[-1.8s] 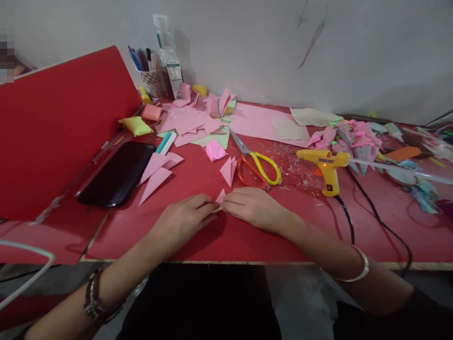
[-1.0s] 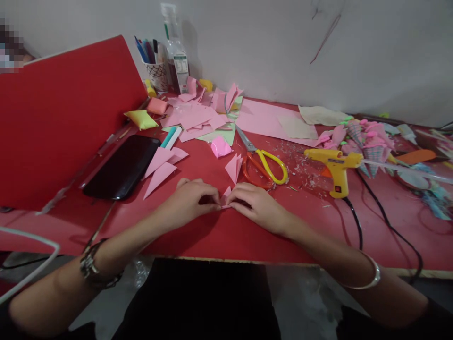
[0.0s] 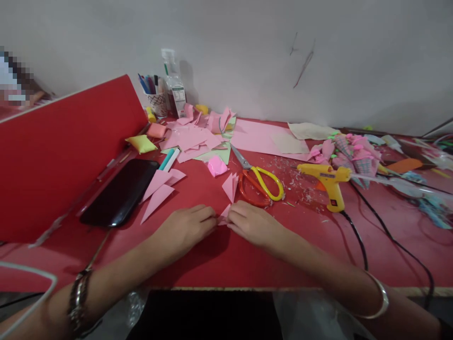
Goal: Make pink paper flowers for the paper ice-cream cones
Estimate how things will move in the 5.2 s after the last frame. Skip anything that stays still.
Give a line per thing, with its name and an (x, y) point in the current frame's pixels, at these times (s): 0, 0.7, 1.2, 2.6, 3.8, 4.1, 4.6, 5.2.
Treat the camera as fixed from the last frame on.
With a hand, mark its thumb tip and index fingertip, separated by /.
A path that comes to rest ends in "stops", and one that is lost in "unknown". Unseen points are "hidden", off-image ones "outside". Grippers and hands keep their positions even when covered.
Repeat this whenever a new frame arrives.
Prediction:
folded pink paper petal piece: (224, 216) (227, 211) (229, 215) (241, 212) (237, 214) (229, 221) (231, 222) (223, 229)
thin wooden stick: hidden hidden (197, 237) (228, 215) hidden hidden hidden hidden
left hand: (207, 223)/(212, 227) (207, 217)/(217, 227) (228, 224)/(225, 232) (229, 215)/(213, 220) (223, 217)/(204, 225) (236, 224)/(209, 234) (216, 221)/(204, 233) (225, 228)/(210, 253)
right hand: (225, 224)/(227, 225) (233, 218)/(231, 221) (238, 227)/(238, 229) (236, 219)/(245, 227) (233, 218)/(236, 222) (242, 222)/(237, 226) (233, 230)/(243, 245) (231, 231)/(232, 233)

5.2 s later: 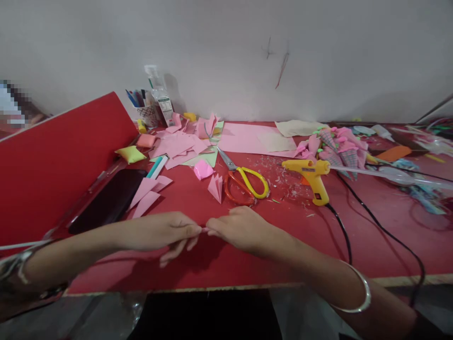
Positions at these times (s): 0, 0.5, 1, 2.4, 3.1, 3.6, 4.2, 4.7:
folded pink paper petal piece: (205, 230) (208, 227) (206, 233) (215, 212) (204, 220) (194, 227) stops
thin wooden stick: hidden hidden hidden (196, 212) (207, 182) (215, 159) (216, 158) (204, 164)
left hand: (203, 228)/(188, 253) (197, 227)/(182, 241) unknown
right hand: (210, 231)/(215, 233) (207, 233)/(215, 232) (212, 227)/(217, 228) (215, 216)/(213, 203) unknown

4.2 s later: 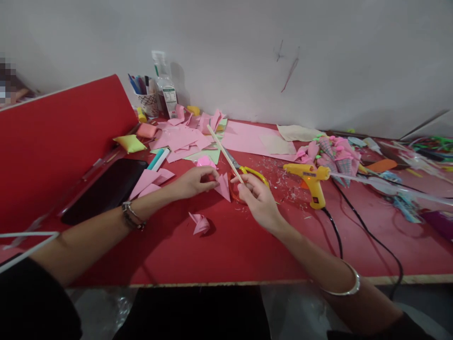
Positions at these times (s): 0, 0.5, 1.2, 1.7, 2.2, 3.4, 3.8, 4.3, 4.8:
folded pink paper petal piece: (223, 186) (224, 186) (229, 194) (217, 189) (201, 184) (218, 194) (219, 191) (219, 198) (219, 197)
thin wooden stick: (225, 155) (212, 161) (198, 174) (201, 161) (202, 198) (223, 204) (228, 199) (268, 191) (268, 189)
left hand: (218, 184)/(217, 185) (219, 190)/(217, 184) (227, 201)/(230, 193) (224, 188)/(228, 195) (209, 177)/(208, 196) (221, 207)/(210, 215) (220, 202)/(217, 211) (223, 205)/(214, 208) (220, 205)/(212, 213)
right hand: (237, 186)/(231, 185) (221, 211)/(221, 183) (229, 197)/(220, 177) (225, 201)/(220, 177) (229, 193)/(219, 194) (224, 197)/(227, 204) (218, 204)/(224, 201) (220, 204)/(220, 201) (221, 200)/(225, 204)

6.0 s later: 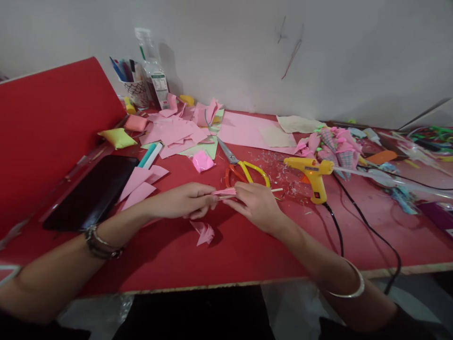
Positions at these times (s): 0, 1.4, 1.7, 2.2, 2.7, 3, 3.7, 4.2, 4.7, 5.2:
folded pink paper petal piece: (225, 193) (228, 198) (229, 193) (225, 202) (227, 197) (227, 199) (225, 199) (221, 196) stops
thin wooden stick: (275, 191) (278, 207) (279, 207) (282, 206) (278, 210) (282, 206) (275, 206) (284, 202) (278, 209) (283, 202)
left hand: (219, 200)/(210, 211) (218, 200)/(206, 211) (217, 198)/(203, 201) (220, 198)/(196, 212) (218, 200)/(200, 200) (223, 194)/(200, 203) (219, 200)/(204, 201) (221, 192)/(206, 209) (219, 200)/(202, 201) (221, 196)/(200, 214)
right hand: (222, 201)/(226, 197) (222, 201)/(218, 203) (223, 200)/(219, 205) (228, 201)/(215, 193) (224, 199)/(213, 197) (228, 198)/(217, 191) (222, 200)/(216, 200) (225, 199)/(228, 199) (221, 201)/(225, 204) (224, 200)/(230, 200)

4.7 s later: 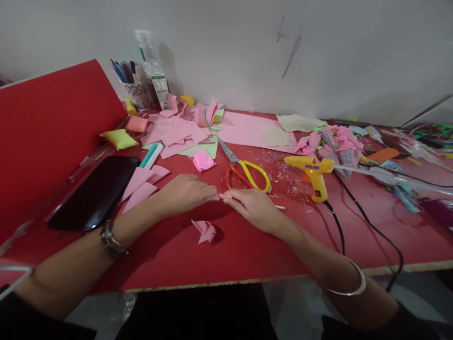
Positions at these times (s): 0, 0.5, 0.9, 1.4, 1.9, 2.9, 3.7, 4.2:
folded pink paper petal piece: (224, 196) (222, 195) (223, 197) (222, 196) (221, 197) (211, 183) (210, 190) (217, 190)
thin wooden stick: (278, 207) (283, 201) (286, 200) (285, 200) (286, 200) (240, 189) (227, 178) (231, 158)
left hand: (220, 199)/(203, 200) (222, 195)/(201, 213) (220, 194)/(204, 210) (221, 194)/(203, 210) (224, 194)/(203, 210) (199, 186)/(196, 198) (205, 187)/(199, 165) (212, 236)/(218, 214)
right hand: (222, 200)/(225, 203) (224, 199)/(230, 199) (229, 196)/(230, 197) (230, 194)/(230, 195) (232, 195)/(229, 195) (232, 191)/(228, 184) (230, 181)/(224, 182) (238, 161)/(234, 165)

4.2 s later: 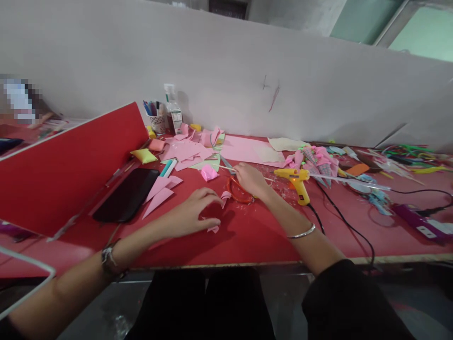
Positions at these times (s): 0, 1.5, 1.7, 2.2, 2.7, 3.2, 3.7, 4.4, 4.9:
folded pink paper petal piece: (214, 228) (214, 228) (207, 212) (205, 213) (206, 207) (207, 203) (204, 209) (203, 210) (206, 200)
thin wooden stick: (231, 169) (221, 170) stops
left hand: (218, 220)/(222, 207) (208, 200)/(211, 198) (204, 216)/(211, 202) (201, 209)/(202, 207) (208, 203)/(207, 201) (204, 194)/(206, 191) (203, 193)/(205, 191) (203, 198)/(198, 207) (205, 201)/(201, 205)
right hand: (237, 171)/(233, 175) (219, 168)/(216, 163) (221, 179)/(216, 176) (208, 216)/(207, 207) (208, 206)/(202, 204) (213, 204)/(213, 205) (225, 183)/(224, 189) (203, 216)/(204, 211) (205, 207)/(208, 209)

